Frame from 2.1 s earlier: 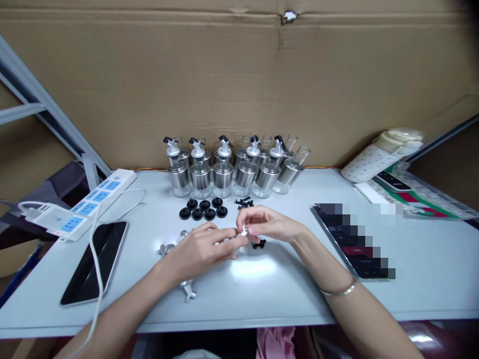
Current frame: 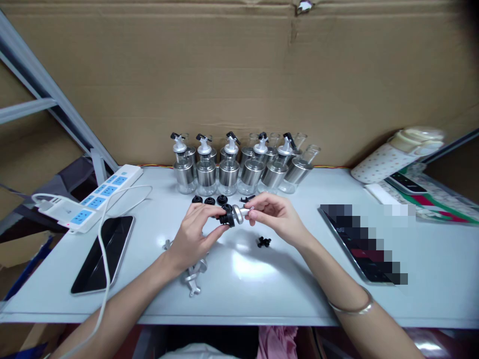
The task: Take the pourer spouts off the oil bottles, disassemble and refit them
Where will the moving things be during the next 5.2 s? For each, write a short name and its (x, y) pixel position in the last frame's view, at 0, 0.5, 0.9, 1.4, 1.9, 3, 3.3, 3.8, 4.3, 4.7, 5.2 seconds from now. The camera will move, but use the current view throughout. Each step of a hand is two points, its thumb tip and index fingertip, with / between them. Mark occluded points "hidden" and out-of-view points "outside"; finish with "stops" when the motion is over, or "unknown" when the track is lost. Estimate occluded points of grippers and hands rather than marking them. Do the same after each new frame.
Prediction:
silver pourer spout: (239, 213) (237, 218) (234, 219) (233, 215) (232, 213) (233, 228) (232, 230) (233, 212) (231, 213) (231, 211) (236, 218)
black ribbed stopper: (228, 216) (226, 217) (225, 219) (226, 218) (231, 220) (233, 235) (232, 237) (234, 220) (231, 223) (231, 221) (235, 229)
left hand: (226, 223)/(227, 216) (226, 225)/(225, 219) (224, 226)/(226, 219) (228, 224)/(226, 219) (225, 223)/(224, 206) (229, 246)/(222, 227) (228, 249)/(217, 233) (230, 230)/(228, 215) (231, 230)/(233, 215) (230, 227)/(234, 213) (232, 233)/(242, 222)
right hand: (248, 214)/(248, 209) (245, 223)/(248, 218) (241, 222)/(245, 221) (235, 217)/(230, 213) (233, 225)/(227, 216) (241, 245)/(234, 236) (241, 247)/(235, 239) (238, 229)/(237, 216) (234, 231)/(237, 221) (261, 196)/(256, 195) (260, 211)/(262, 216)

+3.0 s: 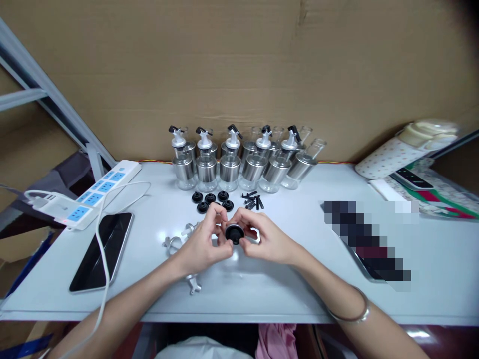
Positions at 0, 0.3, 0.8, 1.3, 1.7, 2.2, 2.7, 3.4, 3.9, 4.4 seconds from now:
silver pourer spout: (234, 225) (234, 228) (235, 209) (233, 211) (233, 209) (238, 216) (239, 218) (239, 218) (239, 216) (235, 213)
black ribbed stopper: (234, 233) (234, 236) (236, 218) (233, 221) (233, 219) (236, 227) (237, 230) (237, 229) (236, 228) (233, 223)
black spout lever cap: hidden hidden hidden hidden hidden (258, 205) (244, 203) (241, 201) (239, 202) (233, 202)
left hand: (230, 244)/(223, 225) (229, 247)/(218, 232) (232, 228)/(230, 213) (232, 228)/(235, 212) (231, 225)/(235, 211) (234, 231)/(243, 220) (234, 232)/(243, 223) (233, 231)/(242, 221) (232, 232)/(242, 220) (226, 227)/(237, 213)
right hand: (243, 244)/(235, 234) (243, 246)/(237, 238) (239, 227)/(239, 213) (236, 230)/(238, 219) (263, 192)/(258, 192) (261, 208)/(263, 212) (251, 204)/(256, 210) (248, 206)/(254, 213) (247, 211)/(253, 216) (235, 227)/(232, 207)

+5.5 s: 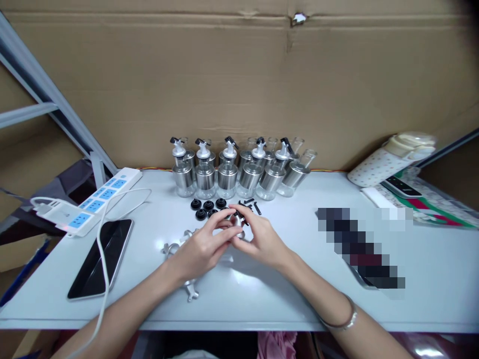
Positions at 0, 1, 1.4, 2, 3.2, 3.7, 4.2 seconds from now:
silver pourer spout: (238, 222) (313, 179) hidden hidden (273, 192) (268, 195) (259, 190)
black ribbed stopper: hidden hidden hidden hidden (268, 202) (265, 202) (257, 197)
black spout lever cap: (238, 214) (321, 175) hidden hidden (280, 184) (273, 184) (267, 184)
glass oil bottle with steel sleeve: (295, 175) (294, 176) (298, 173) (276, 188) (234, 244) (242, 251) (235, 244)
left hand: (226, 239)/(243, 231) (223, 233)/(234, 234) (221, 236)/(234, 239) (228, 235)/(228, 209) (237, 262)/(240, 238) (232, 266)/(243, 256) (229, 257)/(238, 243)
right hand: (232, 233)/(227, 208) (290, 177)/(318, 175) (287, 180)/(310, 179) (267, 198)/(297, 195) (272, 186)/(273, 181) (271, 187)/(261, 194) (264, 199)/(252, 188)

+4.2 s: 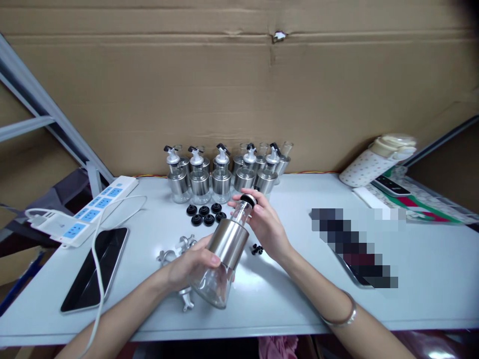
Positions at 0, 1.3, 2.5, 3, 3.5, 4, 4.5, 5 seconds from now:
silver pourer spout: (250, 194) (244, 199) (309, 166) (306, 163) (302, 158) (299, 155) stops
black ribbed stopper: (248, 201) (242, 206) (302, 174) (303, 169) (299, 164) (297, 160) stops
black spout lever cap: (257, 188) (247, 191) (324, 151) (313, 153) (308, 148) (304, 144) stops
glass oil bottle with steel sleeve: (226, 248) (226, 258) (275, 197) (290, 189) (287, 184) (284, 180) stops
silver pourer spout: hidden hidden hidden hidden hidden (191, 247) (188, 240) (212, 226)
left hand: (221, 261)/(232, 247) (229, 276)/(242, 242) (230, 254)/(229, 220) (226, 248)/(231, 222) (208, 233)/(220, 223) (196, 223)/(204, 223) (183, 236)/(191, 239) (204, 223)/(208, 226)
right hand: (254, 203)/(244, 193) (239, 235)/(244, 200) (273, 187)/(312, 165) (280, 182)/(307, 160) unknown

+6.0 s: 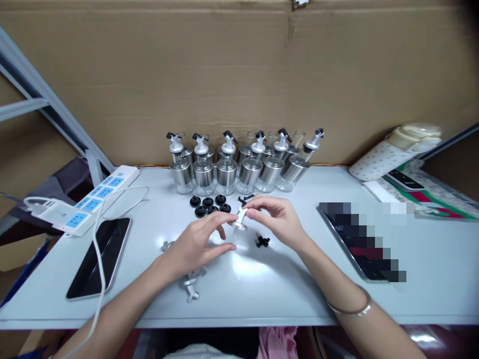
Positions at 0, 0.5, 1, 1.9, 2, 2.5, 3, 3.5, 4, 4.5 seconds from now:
silver pourer spout: (240, 220) (236, 225) (237, 229) (240, 230) (240, 230) (241, 232) (243, 231) (245, 233) (243, 234) (248, 219)
small black plug: hidden hidden (259, 237) (251, 216) (251, 217) (251, 222) (252, 222) (253, 225) hidden hidden
left hand: (233, 243)/(238, 220) (237, 247)/(239, 230) (235, 247)/(238, 235) (238, 250)/(241, 235) (238, 249)/(241, 235) (239, 250)/(244, 236) (238, 250)/(244, 235) (241, 254)/(247, 237) (235, 245)/(242, 229) (209, 216)/(212, 216)
right hand: (243, 212)/(243, 215) (240, 216)/(239, 221) (260, 236)/(257, 239) (252, 219)/(247, 215) (251, 220)/(245, 214) (251, 229)/(254, 222) (253, 220)/(241, 217) (253, 223)/(242, 226) (251, 234)/(240, 224) (257, 218)/(251, 214)

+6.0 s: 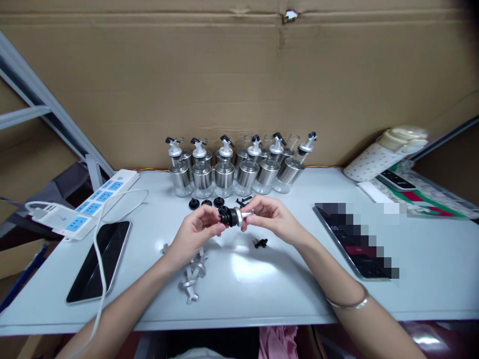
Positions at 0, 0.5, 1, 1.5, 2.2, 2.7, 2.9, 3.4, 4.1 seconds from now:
silver pourer spout: (240, 216) (240, 221) (237, 226) (235, 224) (229, 213) (226, 224) (226, 228) (226, 222) (223, 218)
black ribbed stopper: (226, 216) (230, 223) (229, 227) (227, 225) (226, 221) (225, 231) (226, 235) (228, 230) (223, 227)
left hand: (228, 225)/(217, 222) (226, 231)/(223, 221) (228, 237)/(223, 230) (229, 235)/(221, 229) (221, 220)/(221, 223) (222, 237)/(211, 229) (222, 242)/(212, 235) (223, 236)/(218, 227) (223, 234)/(228, 221)
right hand: (246, 221)/(244, 215) (246, 225)/(245, 219) (243, 231)/(244, 225) (239, 225)/(237, 222) (227, 227)/(222, 219) (230, 238)/(222, 230) (233, 243)/(228, 237) (234, 239)/(232, 227) (231, 228)/(231, 223)

